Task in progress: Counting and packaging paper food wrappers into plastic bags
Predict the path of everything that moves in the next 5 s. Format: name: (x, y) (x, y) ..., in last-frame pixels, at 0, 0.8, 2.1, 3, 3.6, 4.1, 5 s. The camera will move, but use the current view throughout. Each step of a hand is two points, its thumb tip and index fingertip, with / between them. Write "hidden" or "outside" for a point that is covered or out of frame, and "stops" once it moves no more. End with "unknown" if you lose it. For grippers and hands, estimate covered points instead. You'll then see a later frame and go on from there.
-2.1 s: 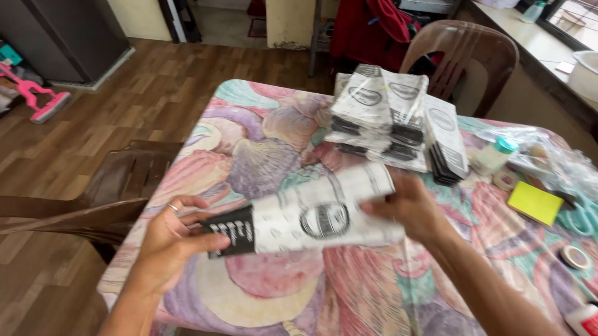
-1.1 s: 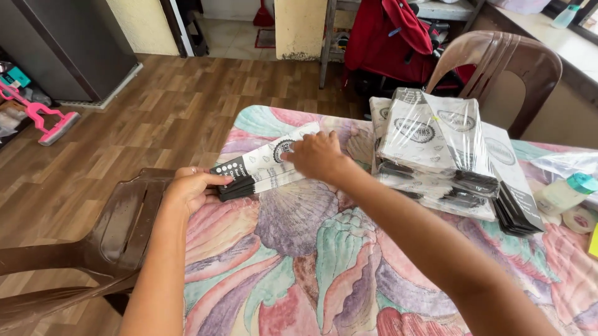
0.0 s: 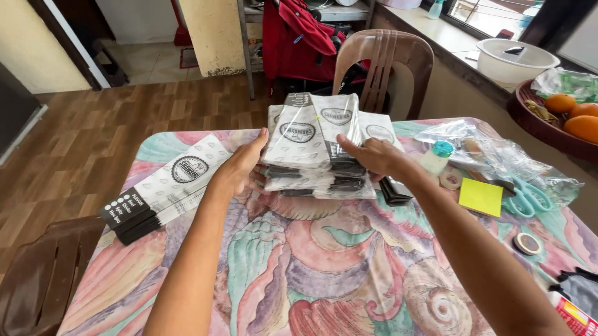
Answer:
pile of plastic-bagged wrapper packs: (313, 145) (310, 140) (143, 166) (168, 184) stops
flat unfolded wrapper sheets: hidden (328, 154) (328, 154) (328, 154) (330, 150) (326, 153) (331, 176)
thick stack of folded shawarma wrappers: (385, 149) (385, 149) (385, 149) (385, 149) (381, 152) (382, 154) (401, 171)
stack of folded shawarma wrappers: hidden hidden (327, 176) (327, 176) (329, 173) (326, 176) (332, 211)
left hand: (274, 123)/(267, 149) (275, 136)/(264, 149) (61, 181)/(67, 163) (80, 154)/(67, 138) (301, 140)/(280, 150) (302, 155)/(284, 156) (299, 186)/(294, 185)
right hand: (340, 138)/(362, 166) (331, 132)/(332, 144) (125, 232)/(151, 210) (356, 155)/(372, 140) (402, 149)/(407, 172) (392, 159)/(407, 173) (414, 182)/(421, 192)

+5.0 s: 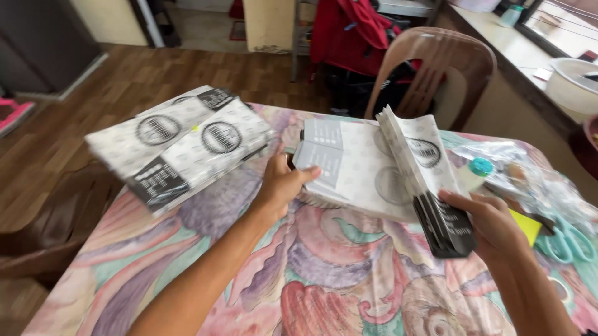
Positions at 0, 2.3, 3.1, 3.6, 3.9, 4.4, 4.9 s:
flat unfolded wrapper sheets: (353, 168) (187, 259) (187, 259) hidden hidden hidden hidden
thick stack of folded shawarma wrappers: (427, 179) (392, 151) (504, 287) (499, 266) (496, 310) (491, 310) (415, 277)
stack of folded shawarma wrappers: (346, 203) (258, 250) stops
left hand: (319, 171)/(314, 169) (378, 314)/(345, 267) (485, 318)/(463, 253) (469, 293)/(451, 275) (478, 327)/(455, 278) outside/(440, 335) (384, 315)/(372, 299)
right hand: (439, 194)/(444, 206) (392, 184)/(407, 143) (475, 319)/(532, 261) (486, 313)/(465, 285) outside/(502, 330) outside/(504, 322) (440, 291)/(441, 282)

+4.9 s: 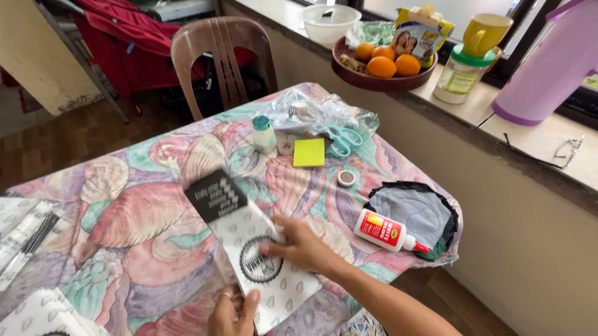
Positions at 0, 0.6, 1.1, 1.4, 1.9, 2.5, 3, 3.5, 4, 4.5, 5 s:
thick stack of folded shawarma wrappers: (250, 247) (267, 246) (246, 169) stops
left hand: (254, 292)/(247, 284) (275, 272)/(229, 248) (307, 130)/(301, 127) (299, 128)/(297, 119) (283, 101)/(286, 99) (350, 131)/(349, 123) (320, 106)/(314, 98) (292, 118)/(294, 116) (315, 139)/(305, 117) (316, 138)/(298, 116) (318, 127)/(301, 102)
right hand: (260, 248)/(263, 239) (355, 145)/(356, 141) (362, 135)/(371, 134) (341, 139)/(341, 130) (345, 145)/(351, 130) (372, 117)/(375, 121) (361, 116)/(360, 114) (314, 126)/(310, 131) (313, 127)/(310, 124) (310, 123)/(308, 124) (344, 46)/(346, 47)

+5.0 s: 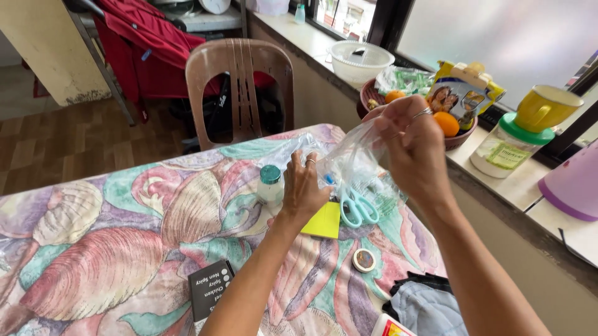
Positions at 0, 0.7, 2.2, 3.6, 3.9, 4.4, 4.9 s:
thick stack of folded shawarma wrappers: (211, 297) (211, 297) outside (199, 276) (216, 280) (228, 293) (280, 320)
clear plastic bag: (363, 154) (377, 201) outside hidden hidden hidden (180, 303)
left hand: (330, 187)/(315, 156) (244, 224)/(252, 222) outside outside/(182, 299) outside/(209, 314) outside/(206, 308) (136, 308)/(150, 263)
right hand: (382, 117)/(384, 118) (485, 135)/(494, 133) outside/(253, 312) outside/(208, 278) outside/(205, 286) outside/(222, 299) (270, 330)/(285, 295)

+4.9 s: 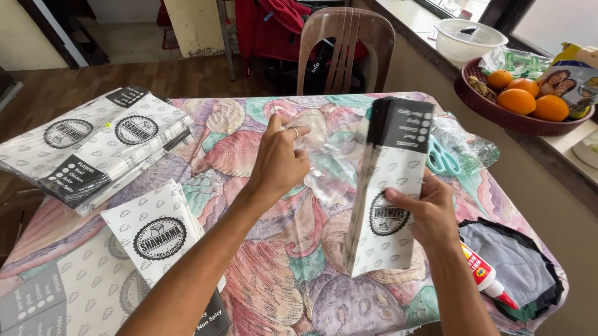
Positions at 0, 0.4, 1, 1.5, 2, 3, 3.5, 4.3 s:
thick stack of folded shawarma wrappers: (391, 185) (391, 195) (484, 134) (519, 148) (459, 162) (373, 183) (358, 189) (362, 188)
clear plastic bag: (322, 163) (329, 186) (363, 217) (358, 203) (365, 224) (282, 148) (286, 167) (269, 161)
left hand: (300, 157)/(310, 134) (308, 178)/(345, 118) (365, 215)/(367, 161) (330, 192)/(352, 142) (355, 218)/(377, 156) (315, 165)/(321, 176) (307, 201)/(295, 156) (297, 183)/(343, 160)
right hand: (381, 192)/(394, 176) (394, 215)/(396, 183) (507, 139)/(575, 156) (496, 180)/(543, 128) unknown

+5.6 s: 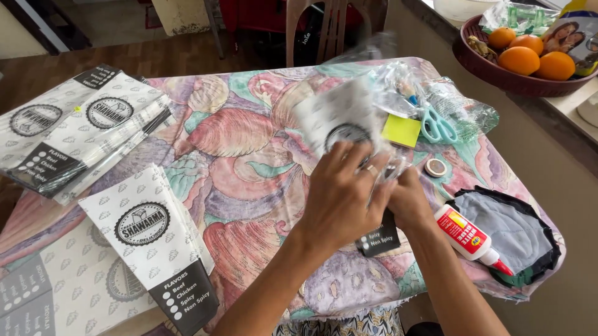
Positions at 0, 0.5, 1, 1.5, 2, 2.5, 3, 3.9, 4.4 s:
thick stack of folded shawarma wrappers: (350, 154) (313, 191) (286, 201) (278, 207) (318, 214) (291, 211) (308, 221) (305, 214) (303, 210)
clear plastic bag: (353, 117) (301, 183) (306, 197) (313, 203) (323, 211) (296, 209) (314, 214) (306, 200) (304, 197)
left hand: (391, 183)/(385, 164) (392, 219)/(396, 206) (321, 208)/(320, 208) (312, 232)/(340, 173) (308, 220)/(316, 202) (361, 212)/(362, 219) (328, 236)/(349, 180) (237, 173)/(230, 168) (268, 191)/(246, 179)
right hand: (361, 175)/(367, 166) (342, 202)/(342, 201) (336, 212)/(344, 215) (333, 227)/(331, 216) (412, 247)/(419, 188) (343, 251)/(408, 184) (392, 213)/(394, 213) (398, 203)/(397, 205) (389, 202)/(386, 204)

